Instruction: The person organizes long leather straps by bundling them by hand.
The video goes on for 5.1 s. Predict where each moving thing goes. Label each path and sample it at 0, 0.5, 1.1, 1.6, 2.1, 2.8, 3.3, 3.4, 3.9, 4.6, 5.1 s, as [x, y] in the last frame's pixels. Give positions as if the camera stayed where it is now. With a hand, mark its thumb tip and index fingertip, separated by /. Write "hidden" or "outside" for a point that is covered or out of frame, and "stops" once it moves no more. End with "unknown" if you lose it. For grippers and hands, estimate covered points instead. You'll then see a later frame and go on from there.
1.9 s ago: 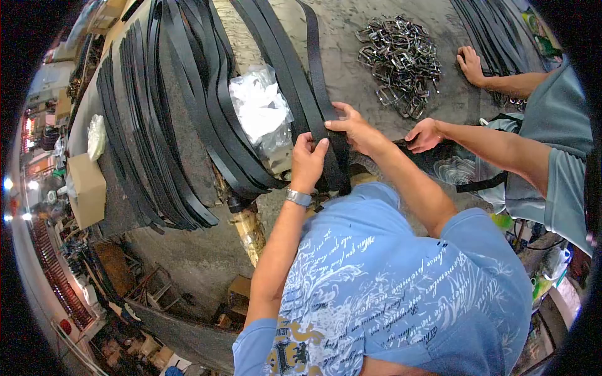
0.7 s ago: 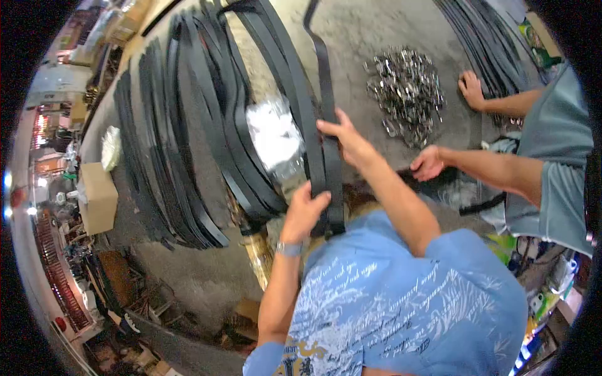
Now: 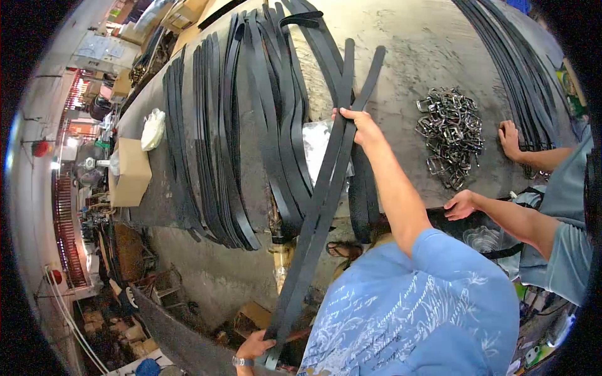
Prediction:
long black leather strap: [323, 183] [325, 191] [325, 192] [330, 187] [274, 156] [276, 144] [278, 138] [278, 138] [274, 145] stops
long black leather strap: [336, 186] [336, 194] [336, 194] [342, 189] [281, 159] [288, 142] [289, 138] [290, 138] [284, 145] stops
left hand: [275, 342]/[276, 337] [273, 361]/[273, 359] [278, 358]/[278, 356] [292, 361]/[292, 359] [304, 283]/[303, 276] [311, 268]/[311, 265] [313, 244]/[312, 240] [313, 242]/[313, 238] [316, 260]/[314, 253] [314, 265]/[315, 261] [304, 255]/[309, 251]
right hand: [341, 108]/[337, 110] [340, 116]/[336, 117] [339, 119]/[334, 118] [330, 95]/[324, 94] [245, 20]/[255, 12] [380, 154]/[382, 146] [365, 177]/[371, 163] [366, 191]/[372, 179] [369, 218]/[381, 220] [313, 245]/[319, 243] [300, 250]/[303, 250]

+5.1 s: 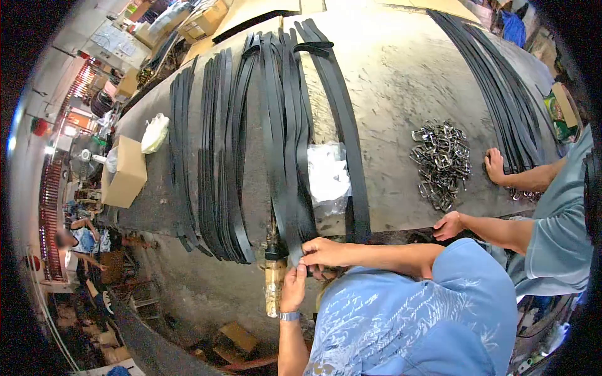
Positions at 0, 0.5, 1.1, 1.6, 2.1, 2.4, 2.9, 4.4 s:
long black leather strap: [292, 160] [287, 244] [346, 147] [395, 157] [405, 150] [407, 154] stops
bundle of black leather straps: [352, 146] [352, 146] [352, 146] [354, 155] [355, 148] [355, 144] [357, 152] [363, 159]
left hand: [303, 265]/[308, 263] [314, 328]/[313, 328] [363, 239]/[367, 237] [371, 230]/[353, 214] [367, 224]/[363, 227] [376, 234]/[371, 225] [367, 227]/[358, 223] [365, 224]/[365, 220]
right hand: [301, 260]/[303, 260] [330, 114]/[326, 117] [376, 60]/[374, 55] [387, 198]/[388, 183] [394, 201]/[402, 180] [368, 202]/[367, 199] [368, 215]/[375, 201] [373, 220]/[384, 205]

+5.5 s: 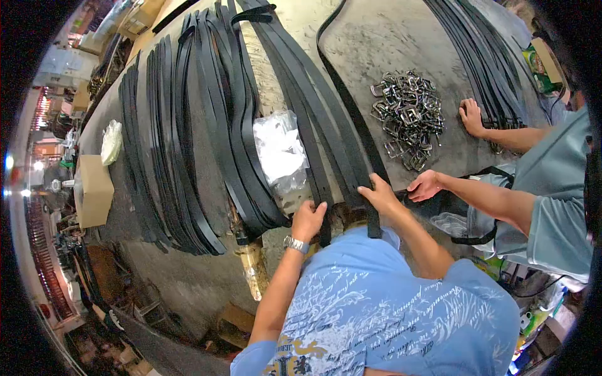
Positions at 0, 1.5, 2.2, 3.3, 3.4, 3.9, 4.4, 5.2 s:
long black leather strap: [357, 122] [357, 122] [357, 122] [357, 122] [357, 122] [317, 148] [370, 184] hidden
bundle of black leather straps: [325, 127] [310, 99] [313, 111] [306, 117] [304, 119] [302, 126] [333, 145] [411, 89]
left hand: [324, 204]/[314, 208] [338, 153]/[334, 155] [335, 159]/[339, 155] [341, 195]/[341, 191] [344, 194]/[349, 194] [333, 193]/[354, 203] [364, 199]/[381, 204] outside
right hand: [359, 187]/[364, 175] [347, 164]/[345, 158] [353, 167]/[361, 152] [356, 207]/[365, 190] [339, 209]/[356, 191] [337, 236]/[356, 219] [348, 242]/[393, 206] [324, 243]/[468, 116]

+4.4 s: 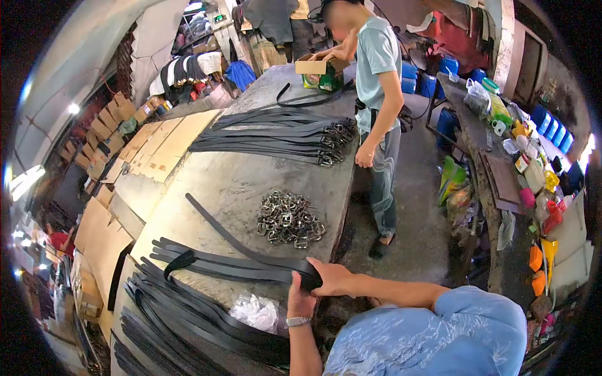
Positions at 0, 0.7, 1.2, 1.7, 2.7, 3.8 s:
bundle of black leather straps: [254, 271] [217, 226] [351, 201] [443, 141] [472, 121] [444, 76]
left hand: [293, 272]/[308, 265] [186, 203]/[192, 181] unknown
right hand: [316, 295]/[310, 258] [233, 268]/[224, 216] [426, 119]/[374, 47] unknown

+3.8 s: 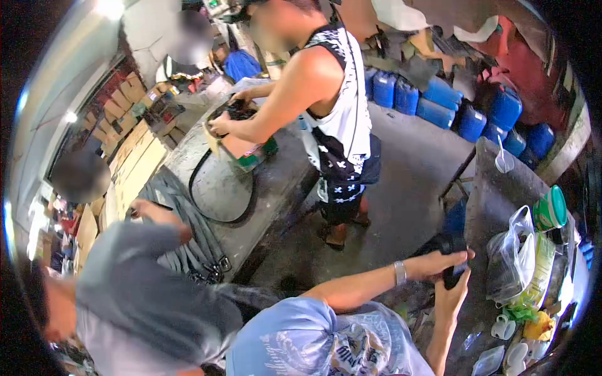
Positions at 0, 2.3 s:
bundle of black leather straps: [450, 256] [294, 37]
left hand: [463, 255]/[470, 255] [369, 109]/[364, 112]
right hand: [442, 279]/[463, 259] [281, 22]/[278, 19]

